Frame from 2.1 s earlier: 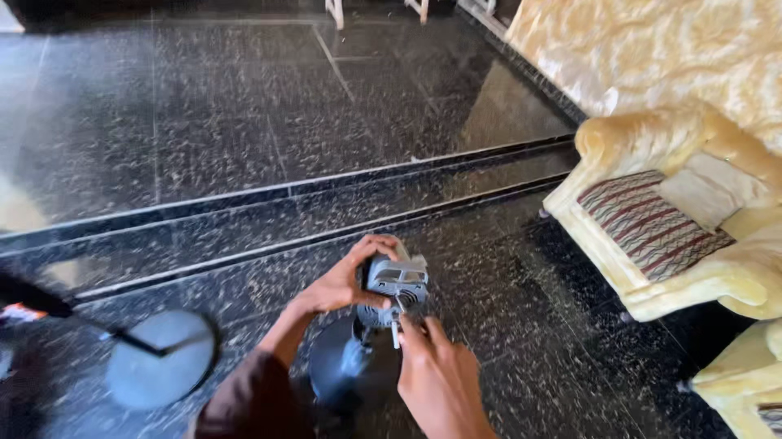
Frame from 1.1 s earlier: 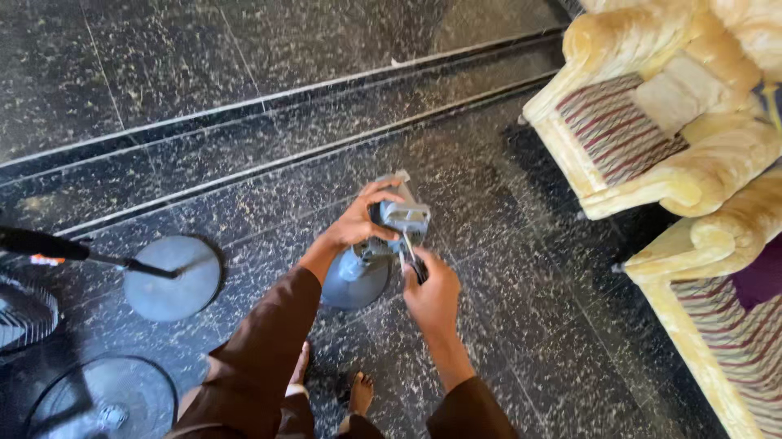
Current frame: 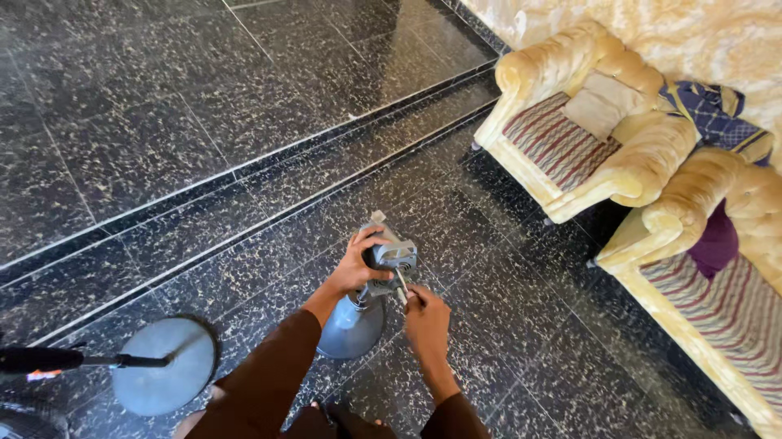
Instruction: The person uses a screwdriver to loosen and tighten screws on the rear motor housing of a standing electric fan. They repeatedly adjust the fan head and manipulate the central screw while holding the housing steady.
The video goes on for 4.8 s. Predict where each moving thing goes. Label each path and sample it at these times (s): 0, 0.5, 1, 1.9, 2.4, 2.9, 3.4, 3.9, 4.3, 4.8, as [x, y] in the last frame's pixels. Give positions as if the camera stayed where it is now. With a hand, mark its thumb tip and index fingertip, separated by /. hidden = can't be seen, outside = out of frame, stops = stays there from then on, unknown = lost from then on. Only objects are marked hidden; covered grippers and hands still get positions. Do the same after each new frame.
left hand: [390, 279]/[389, 245] [389, 281]/[386, 248] [386, 279]/[386, 247] [377, 293]/[380, 309] [391, 295]/[399, 306] [390, 292]/[399, 299] [391, 288]/[399, 293] [397, 291]/[404, 295] [392, 286]/[400, 292] [390, 281]/[398, 289]
right hand: [412, 292]/[407, 283] [406, 300]/[403, 279] [404, 293]/[403, 279] [409, 295]/[411, 285] [407, 281]/[400, 282] [407, 298]/[404, 276] [408, 284]/[397, 279] [402, 287]/[402, 273] [414, 274]/[402, 271] [412, 291]/[409, 272]

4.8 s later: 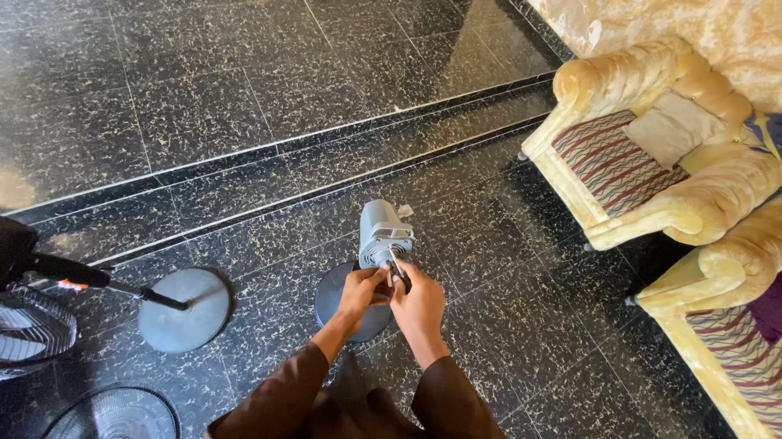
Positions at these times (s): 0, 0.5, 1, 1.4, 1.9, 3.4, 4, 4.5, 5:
black-handled screwdriver: [400, 270] [395, 274] [395, 273] [394, 272] [395, 268] [396, 271] [378, 345] [338, 403] outside
grey standing fan without blades: [384, 235] [380, 235] [381, 237] [380, 234] [380, 234] [379, 236] [393, 253] stops
left hand: [384, 269]/[392, 279] [383, 268]/[387, 281] [385, 271]/[390, 286] [385, 269]/[390, 284] [390, 270]/[392, 283] [387, 270]/[383, 285] [325, 382]/[331, 379] outside outside
right hand: [398, 280]/[399, 260] [400, 265]/[390, 266] [394, 281]/[395, 261] [399, 268]/[389, 259] [392, 277]/[394, 261] [404, 268]/[392, 255] [376, 354]/[369, 336] [338, 408]/[333, 406] outside

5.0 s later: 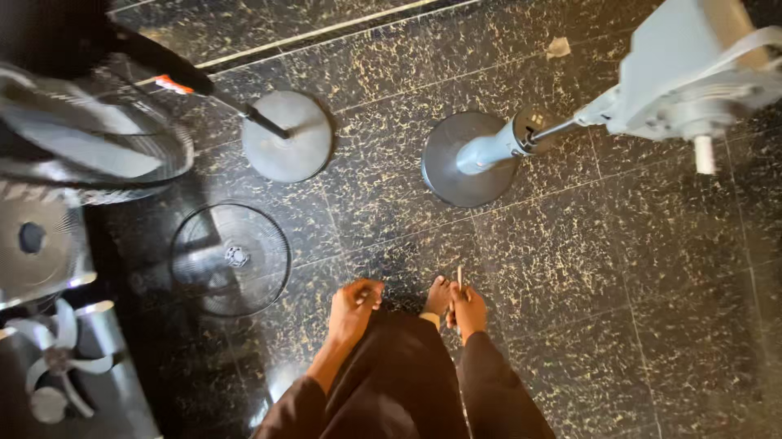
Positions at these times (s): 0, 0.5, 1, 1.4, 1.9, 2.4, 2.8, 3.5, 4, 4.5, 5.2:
black-handled screwdriver: [461, 284] [444, 265] [442, 233] [440, 232] [456, 240] [579, 282] [718, 351] hidden hidden outside outside
left hand: [375, 292]/[381, 287] [399, 262]/[398, 261] [406, 251]/[406, 251] [405, 250]/[404, 248] [432, 231]/[431, 228] [487, 276]/[485, 272] [571, 237]/[573, 247] outside outside outside outside
right hand: [455, 286]/[452, 295] [437, 266]/[443, 275] [435, 234]/[438, 232] [430, 231]/[431, 231] [437, 231]/[439, 232] [554, 299]/[561, 254] [703, 388]/[711, 310] unknown

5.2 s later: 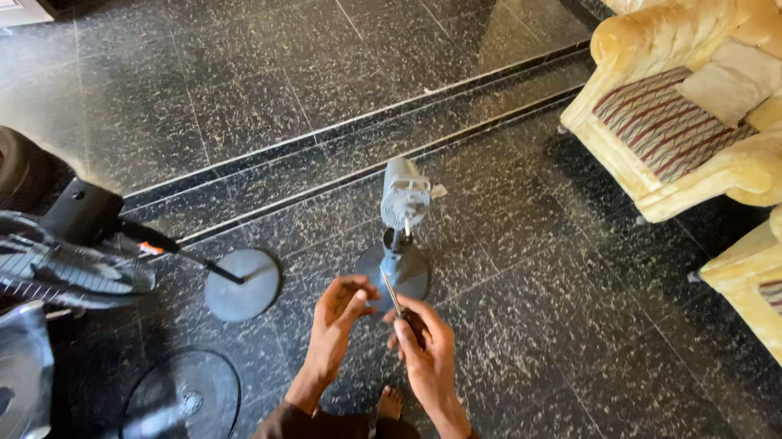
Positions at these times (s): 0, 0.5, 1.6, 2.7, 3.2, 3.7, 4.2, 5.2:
black-handled screwdriver: [400, 310] [442, 276] [430, 266] [400, 264] [402, 262] [399, 258] [398, 258] [391, 255]
grey standing fan without blades: [404, 196] [404, 196] [397, 220] [395, 220] [400, 219] [399, 221] [401, 219] [400, 225]
left hand: [361, 293]/[367, 283] [385, 238]/[369, 214] [398, 235]/[386, 191] [396, 238]/[387, 191] [397, 244]/[390, 192] [398, 244]/[390, 196] [398, 243]/[392, 194] [399, 249]/[391, 202]
right hand: [398, 324]/[396, 300] [442, 285]/[444, 269] [428, 273]/[430, 260] [399, 270]/[397, 259] stops

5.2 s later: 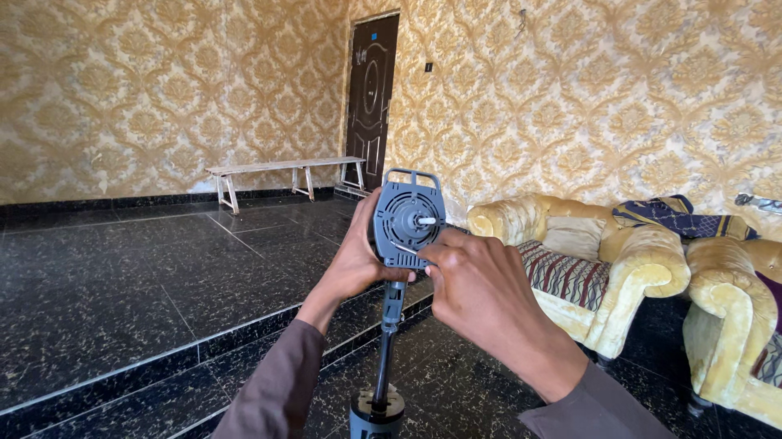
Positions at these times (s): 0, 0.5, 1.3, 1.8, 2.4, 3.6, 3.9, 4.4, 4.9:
black-handled screwdriver: [415, 254] [414, 254] [407, 256] [406, 252] [400, 249] [405, 229] stops
grey standing fan without blades: [408, 224] [409, 223] [404, 224] [404, 221] [397, 218] [388, 217] stops
left hand: [414, 283]/[387, 186] [394, 260]/[377, 189] [380, 250]/[380, 190] [383, 249]/[378, 187] [384, 246]/[377, 190] [414, 250]/[370, 192] stops
right hand: [441, 272]/[423, 257] [445, 270]/[423, 256] [433, 271]/[420, 260] [429, 264]/[412, 253] [412, 264]/[404, 248] [392, 236]/[398, 215] [391, 237]/[400, 215] [387, 239]/[397, 226] [405, 247]/[408, 233]

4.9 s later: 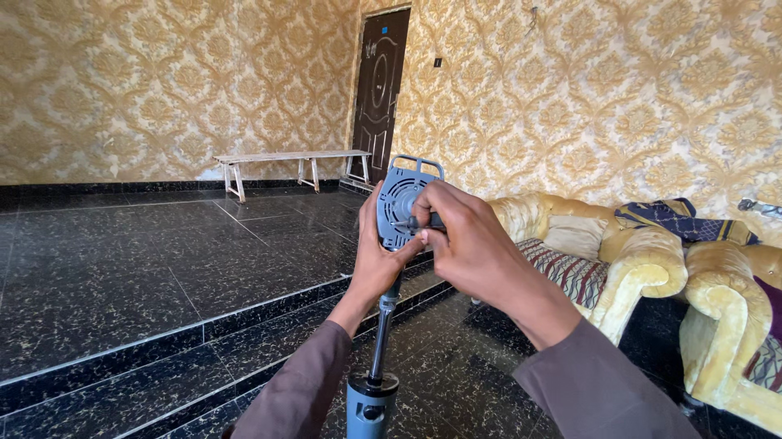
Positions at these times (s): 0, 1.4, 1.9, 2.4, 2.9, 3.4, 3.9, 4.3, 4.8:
black-handled screwdriver: [422, 222] [411, 213] [400, 204] [411, 209] [405, 214] [402, 214] [401, 203] [394, 200] [404, 211]
grey standing fan without blades: [401, 207] [409, 225] [411, 221] [408, 232] [409, 230] [402, 231] [409, 230] [407, 230] [408, 236]
left hand: [426, 241]/[382, 182] [403, 225]/[401, 212] [385, 216]/[391, 211] [396, 222]/[389, 211] [397, 231]/[397, 209] [398, 225]/[402, 212] [395, 222]/[403, 206] [399, 214]/[390, 203] [401, 221]/[397, 206]
right hand: [420, 236]/[424, 222] [403, 227]/[408, 203] [403, 222]/[389, 193] [394, 220]/[394, 206] [405, 213]/[394, 194] [394, 216]/[382, 200] [395, 211]/[380, 190] [390, 213]/[397, 196] [392, 226]/[406, 203]

